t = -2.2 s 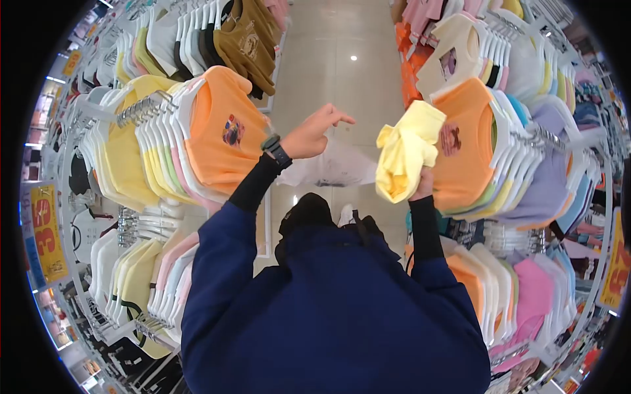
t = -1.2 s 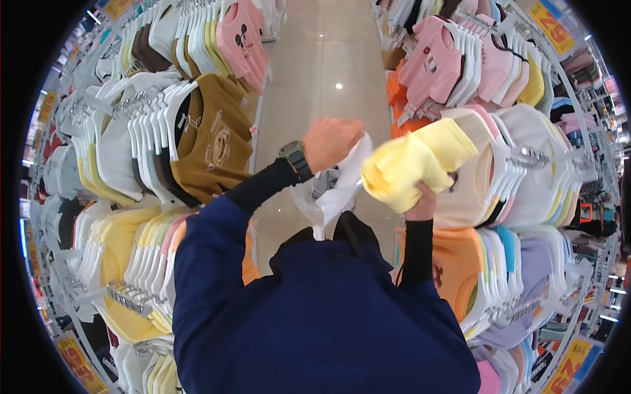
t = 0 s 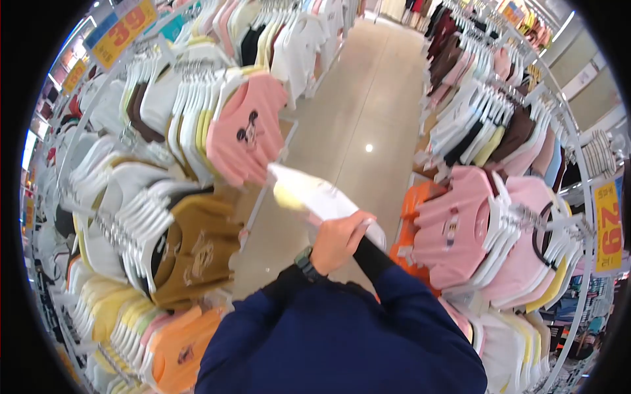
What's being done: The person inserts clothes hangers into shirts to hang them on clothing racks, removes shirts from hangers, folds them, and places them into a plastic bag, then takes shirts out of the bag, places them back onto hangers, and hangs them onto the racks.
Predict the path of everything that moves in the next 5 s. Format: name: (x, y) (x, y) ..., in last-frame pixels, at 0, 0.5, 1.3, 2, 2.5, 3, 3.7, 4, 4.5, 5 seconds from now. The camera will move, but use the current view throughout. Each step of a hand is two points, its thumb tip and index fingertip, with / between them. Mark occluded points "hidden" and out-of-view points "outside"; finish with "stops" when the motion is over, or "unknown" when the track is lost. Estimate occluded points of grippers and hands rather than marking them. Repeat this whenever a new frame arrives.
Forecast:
yellow T-shirt: (291, 193) (318, 142) (356, 79) (359, 59) hidden hidden hidden hidden hidden hidden
translucent white plastic bag: (320, 200) (345, 137) (366, 78) (358, 57) (353, 41) (358, 28) (367, 31) (365, 33) (367, 25) (374, 32)
light blue-gray T-shirt: hidden hidden (362, 97) (380, 38) (375, 10) (336, 11) (342, 16) (340, 20) (341, 15) (346, 19)
left hand: (362, 220)/(368, 215) (338, 114)/(342, 117) (345, 67)/(346, 73) (339, 52)/(343, 49) (328, 31)/(335, 33) (327, 18)/(330, 19) (334, 23)/(328, 26) (331, 23)/(325, 27) (340, 14)/(343, 20) (347, 23)/(346, 24)
right hand: (324, 220)/(327, 208) (346, 170)/(349, 164) (369, 94)/(368, 92) (401, 30)/(391, 29) (387, 11)/(385, 9) (353, 13)/(349, 6) (356, 11)/(346, 3) (337, 7)/(333, 9) (340, 14)/(335, 13) (351, 16)/(344, 17)

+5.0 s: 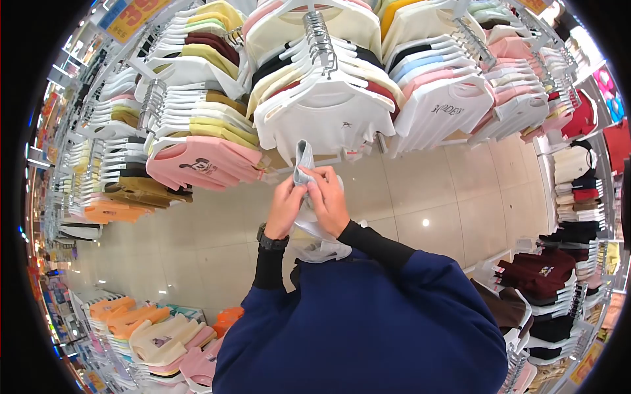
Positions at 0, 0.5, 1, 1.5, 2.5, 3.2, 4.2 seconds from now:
translucent white plastic bag: (317, 241) (265, 222) (254, 232) (286, 224) (288, 231) (254, 208) (286, 200)
light blue-gray T-shirt: (308, 177) (315, 163) (318, 168) (314, 190) (318, 192) (291, 169) (301, 151)
white plastic hanger: hidden hidden hidden hidden hidden (327, 173) (337, 162)
left hand: (303, 185)/(311, 180) (246, 163)/(253, 157) (263, 169)/(252, 171) (264, 157)/(272, 153) (294, 155)/(294, 152) (278, 146)/(275, 138) (327, 178)/(324, 167)
right hand: (311, 184)/(306, 172) (372, 114)/(367, 114) (367, 119)/(368, 125) (352, 199)/(351, 195) (357, 99)/(365, 85) (355, 201)/(353, 186) (330, 173)/(339, 148)

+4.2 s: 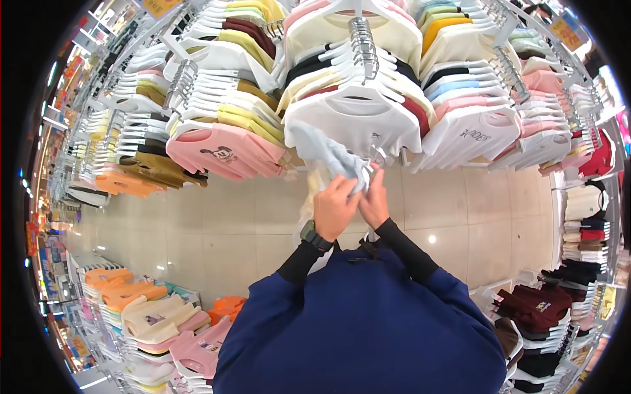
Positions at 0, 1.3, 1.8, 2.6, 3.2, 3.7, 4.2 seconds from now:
translucent white plastic bag: (312, 207) (301, 212) (290, 213) (287, 218) (302, 218) (285, 219) (263, 197)
light blue-gray T-shirt: (333, 160) (344, 192) (338, 187) (338, 175) (350, 182) (347, 180) (358, 175)
white plastic hanger: (367, 175) (354, 176) (339, 175) (331, 162) (342, 162) (368, 153) (379, 141)
left hand: (356, 191)/(355, 180) (324, 178)/(331, 163) (310, 182)/(316, 166) (308, 176)/(303, 160) (323, 175)/(314, 168) (308, 172)/(302, 160) (271, 150)/(264, 131)
right hand: (358, 185)/(370, 162) (372, 171)/(355, 180) (373, 170)/(387, 165) (382, 162)/(374, 150) (372, 176)/(367, 160) (387, 170)/(389, 157) (409, 162)/(412, 148)

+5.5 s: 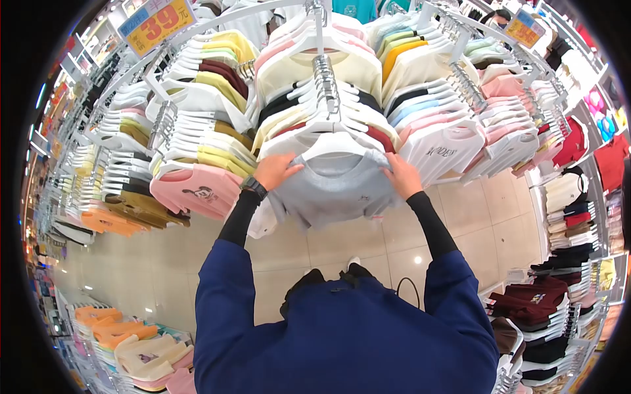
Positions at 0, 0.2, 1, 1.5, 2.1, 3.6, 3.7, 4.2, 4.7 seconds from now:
yellow T-shirt: hidden hidden hidden hidden hidden hidden hidden (173, 281) (134, 266)
translucent white plastic bag: (262, 219) (273, 218) (280, 218) (284, 229) (268, 236) (228, 287) (216, 287) (174, 281) (116, 262)
light blue-gray T-shirt: (330, 192) (333, 186) (332, 175) (331, 179) (329, 175) (331, 167) (331, 167) (331, 167) hidden
left hand: (301, 168)/(291, 163) (303, 164)/(293, 160) (290, 155)/(287, 155) (283, 179)/(275, 173) (260, 197)/(253, 196) (218, 273)/(211, 263) (204, 277)/(198, 268) (159, 279)/(160, 277) (110, 263)/(114, 263)
right hand: (383, 170)/(387, 158) (381, 167)/(385, 156) (385, 145)/(385, 144) (389, 172)/(393, 165) (407, 181)/(410, 178) (231, 283)/(230, 275) (221, 282)/(222, 278) (165, 264)/(166, 264) (136, 265)/(135, 266)

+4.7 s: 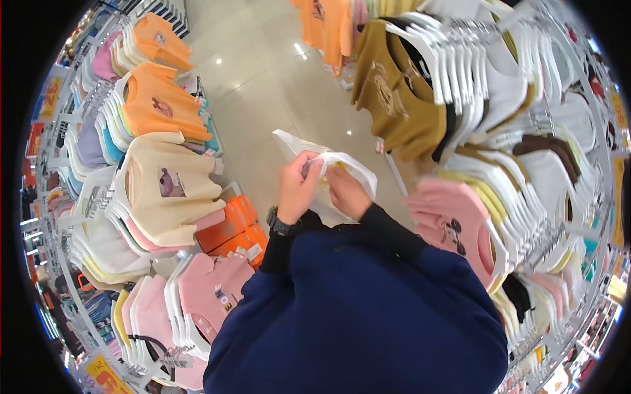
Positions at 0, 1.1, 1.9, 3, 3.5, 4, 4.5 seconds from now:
yellow T-shirt: (326, 177) outside outside outside outside outside outside
translucent white plastic bag: (333, 180) (213, 42) outside outside outside outside outside
left hand: (319, 160)/(321, 163) (200, 30)/(199, 27) outside outside outside outside outside
right hand: (333, 186)/(328, 180) outside outside outside outside outside outside

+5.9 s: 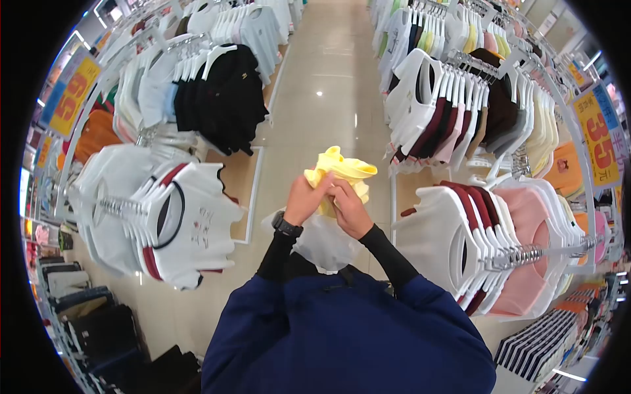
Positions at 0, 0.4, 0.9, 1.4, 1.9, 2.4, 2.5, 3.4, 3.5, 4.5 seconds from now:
yellow T-shirt: (340, 173) (317, 99) (323, 45) (327, 14) (333, 3) outside outside outside outside outside
translucent white plastic bag: (323, 241) (283, 138) (288, 64) (302, 28) (302, 11) outside outside outside outside outside
left hand: (329, 173)/(329, 175) (307, 96)/(314, 105) (286, 29)/(291, 35) (286, 1)/(290, 6) (315, 2)/outside outside outside outside outside outside
right hand: (333, 200)/(327, 190) (307, 106)/(324, 92) (364, 45)/(357, 46) (370, 22)/(363, 22) outside outside outside outside outside outside

